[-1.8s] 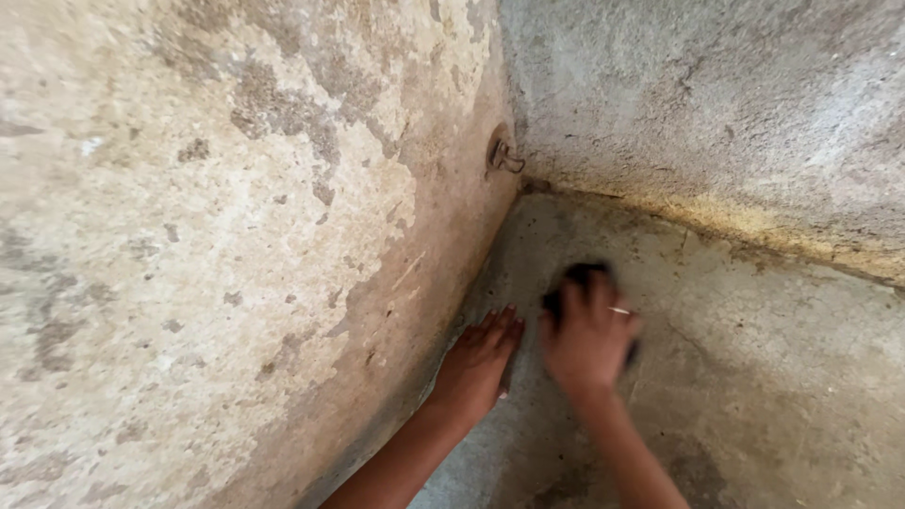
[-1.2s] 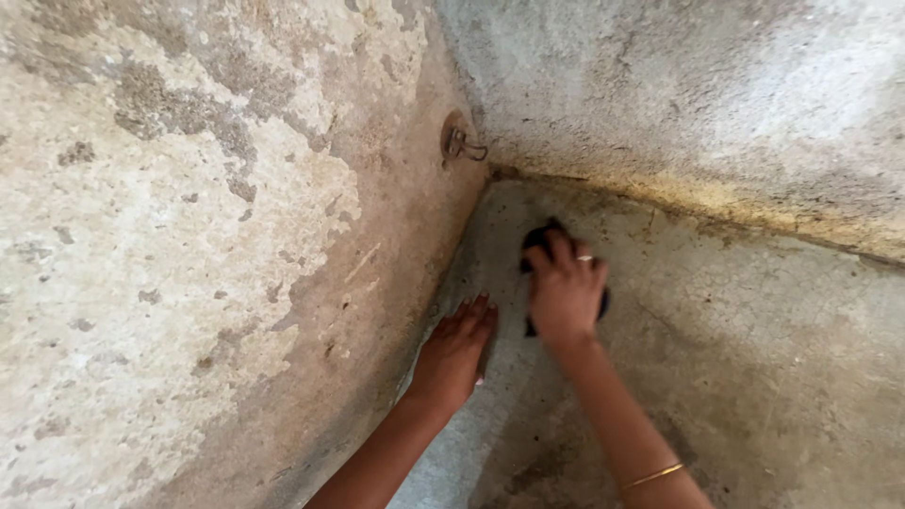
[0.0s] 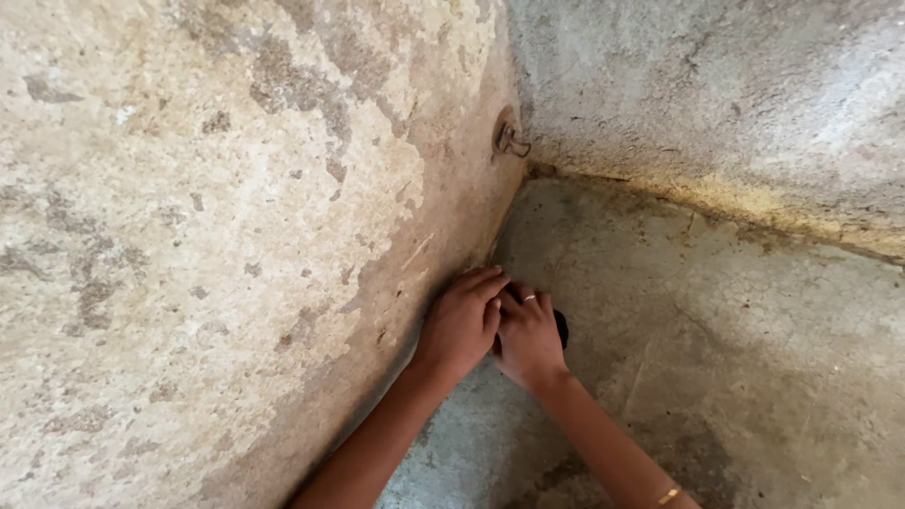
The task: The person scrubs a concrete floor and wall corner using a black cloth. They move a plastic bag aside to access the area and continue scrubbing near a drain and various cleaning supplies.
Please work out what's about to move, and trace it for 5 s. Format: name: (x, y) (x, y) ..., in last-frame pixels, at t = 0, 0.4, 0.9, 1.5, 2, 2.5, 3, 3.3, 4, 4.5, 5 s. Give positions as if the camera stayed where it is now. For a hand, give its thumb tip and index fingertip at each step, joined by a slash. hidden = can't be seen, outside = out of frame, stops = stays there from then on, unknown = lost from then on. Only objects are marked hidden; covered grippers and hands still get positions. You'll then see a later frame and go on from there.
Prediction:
black cloth: (534, 320) (583, 308) (548, 273) (529, 351) (553, 309) (513, 365) (590, 307) (663, 266) (578, 310) (725, 266) (616, 287)
left hand: (491, 300)/(502, 277) (493, 303)/(504, 282) (489, 304)/(502, 277) (490, 303)/(499, 295) (486, 300)/(496, 291) (488, 299)/(498, 290) (495, 329)/(511, 294) (503, 364)/(520, 293) (504, 365)/(525, 295) (498, 363)/(515, 292) (498, 365)/(516, 292)
right hand: (495, 331)/(489, 304) (562, 321)/(552, 305) (522, 275)/(527, 229) (510, 389)/(494, 374) (530, 308)/(526, 266) (476, 387)/(460, 358) (564, 317)/(542, 297) (647, 264)/(643, 232) (558, 314)/(562, 269) (703, 264)/(730, 231) (587, 299)/(605, 252)

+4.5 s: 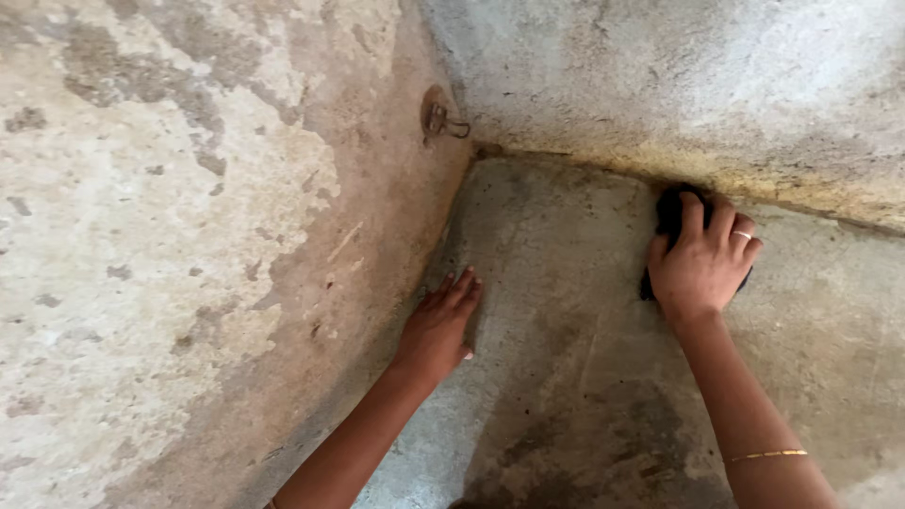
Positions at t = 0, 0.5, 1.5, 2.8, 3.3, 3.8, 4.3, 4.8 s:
black cloth: (689, 236) (579, 267) (700, 241) (683, 247) (547, 216) (509, 239) (574, 217) (512, 205)
right hand: (667, 235)/(691, 199) (552, 281)/(566, 231) (682, 234)/(706, 202) (672, 241)/(692, 195) (522, 219)/(530, 169) (488, 258)/(463, 218) (548, 213)/(536, 175) (488, 201)/(472, 164)

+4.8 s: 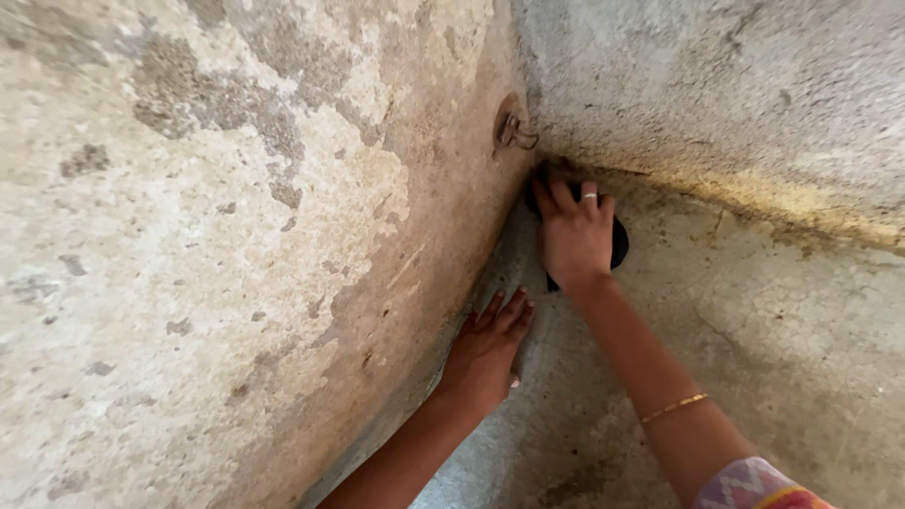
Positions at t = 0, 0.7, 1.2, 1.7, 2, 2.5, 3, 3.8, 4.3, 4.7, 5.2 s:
black cloth: (577, 229) (591, 313) (558, 285) (605, 320) (598, 266) (548, 344) (644, 272) (609, 358) (631, 278) (609, 323) (642, 332)
left hand: (512, 381)/(529, 304) (493, 321)/(507, 302) (483, 322)/(502, 284) (480, 320)/(504, 290) (489, 323)/(509, 295) (480, 310)/(495, 296) (508, 369)/(531, 303) (494, 357)/(528, 300) stops
right hand: (550, 222)/(538, 181) (565, 311)/(543, 266) (534, 302)/(517, 265) (579, 322)/(556, 288) (566, 258)/(559, 221) (520, 377)/(493, 351) (615, 265)/(594, 239) (586, 394)/(551, 376) (601, 271)/(576, 256) (573, 345)/(552, 331) (618, 375)/(607, 386)

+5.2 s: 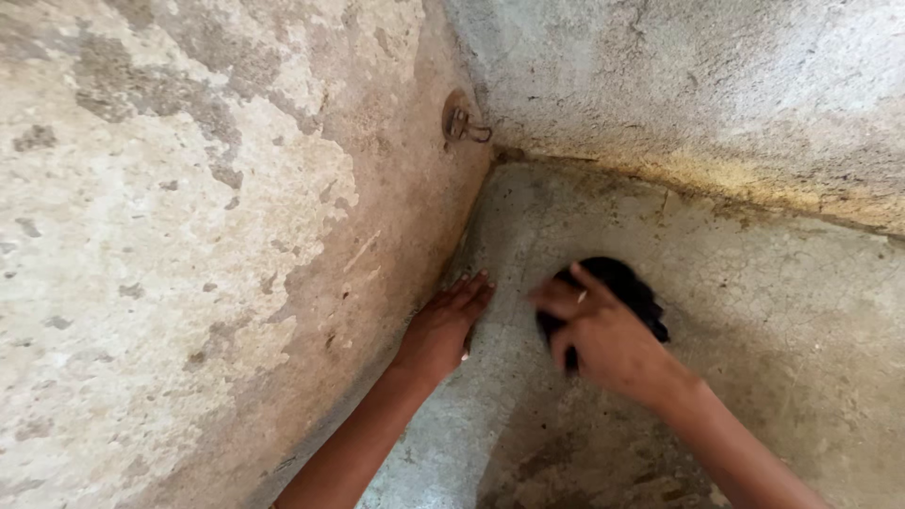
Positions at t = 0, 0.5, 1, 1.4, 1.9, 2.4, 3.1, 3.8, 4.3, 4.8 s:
black cloth: (600, 304) (587, 307) (588, 250) (639, 278) (548, 278) (687, 258) (597, 239) (682, 273) (820, 281) (791, 253)
left hand: (460, 341)/(493, 285) (461, 345)/(488, 286) (456, 342)/(489, 286) (461, 345)/(492, 285) (462, 338)/(493, 282) (460, 342)/(491, 283) (451, 330)/(492, 280) (551, 332)/(523, 245) (568, 315)/(527, 240) (565, 316)/(522, 241)
right hand: (579, 348)/(569, 359) (529, 333)/(545, 278) (572, 263)/(554, 228) (613, 297)/(622, 258) (532, 287)/(513, 260) (670, 256)/(659, 223) (600, 260)/(546, 229) (659, 285)/(630, 242) (782, 289)/(779, 235) (777, 277)/(730, 217)

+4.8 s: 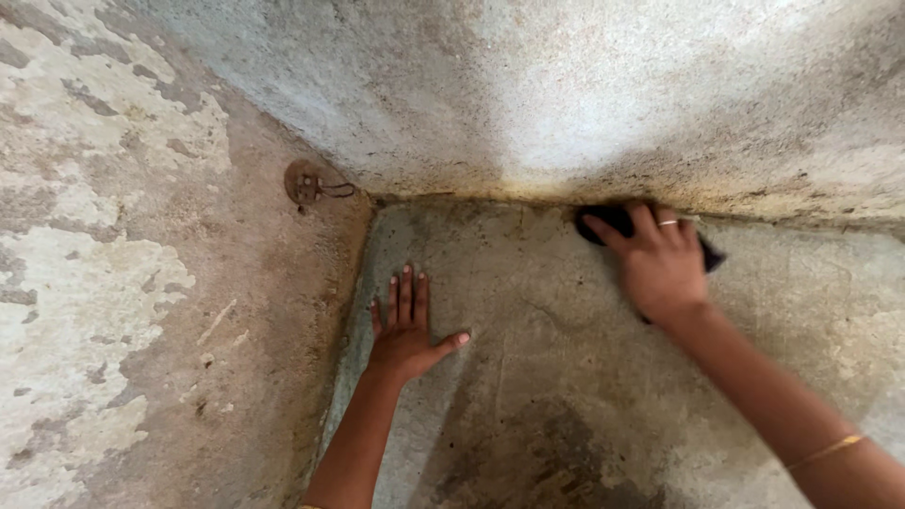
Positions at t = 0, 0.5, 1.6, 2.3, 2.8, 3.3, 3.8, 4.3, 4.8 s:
black cloth: (645, 243) (706, 330) (643, 344) (699, 294) (611, 296) (708, 307) (614, 311) (722, 286) (612, 296)
right hand: (638, 267)/(588, 219) (681, 352)/(672, 285) (627, 359)/(593, 298) (660, 288)/(662, 241) (596, 305)/(551, 267) (659, 300)/(664, 263) (596, 323)/(552, 305) (684, 275)/(684, 248) (586, 315)/(552, 286)

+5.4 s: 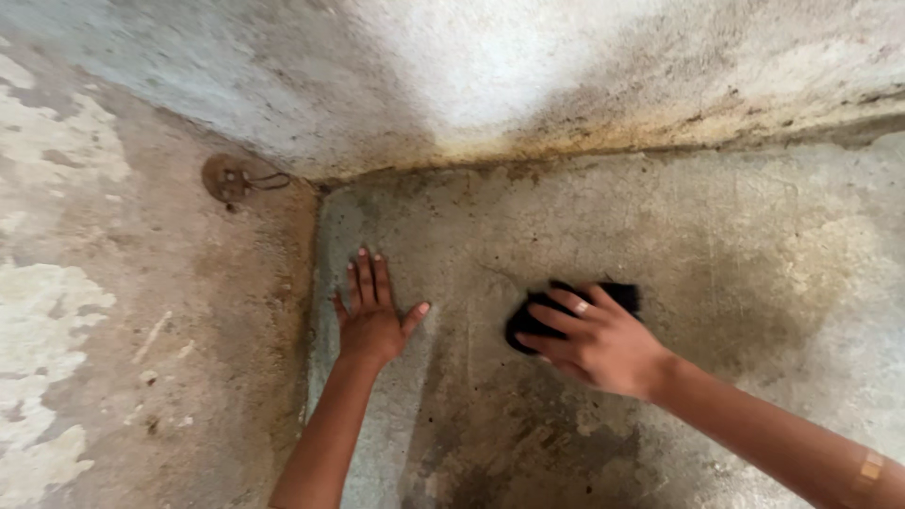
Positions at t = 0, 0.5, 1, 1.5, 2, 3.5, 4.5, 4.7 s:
black cloth: (570, 314) (559, 212) (523, 301) (574, 255) (496, 307) (613, 318) (563, 341) (637, 321)
right hand: (550, 368)/(517, 337) (533, 232)/(510, 212) (504, 344)/(479, 324) (552, 283)/(520, 269) (486, 344)/(446, 330) (579, 356)/(558, 340) (547, 378)/(501, 349) (609, 348)/(567, 329)

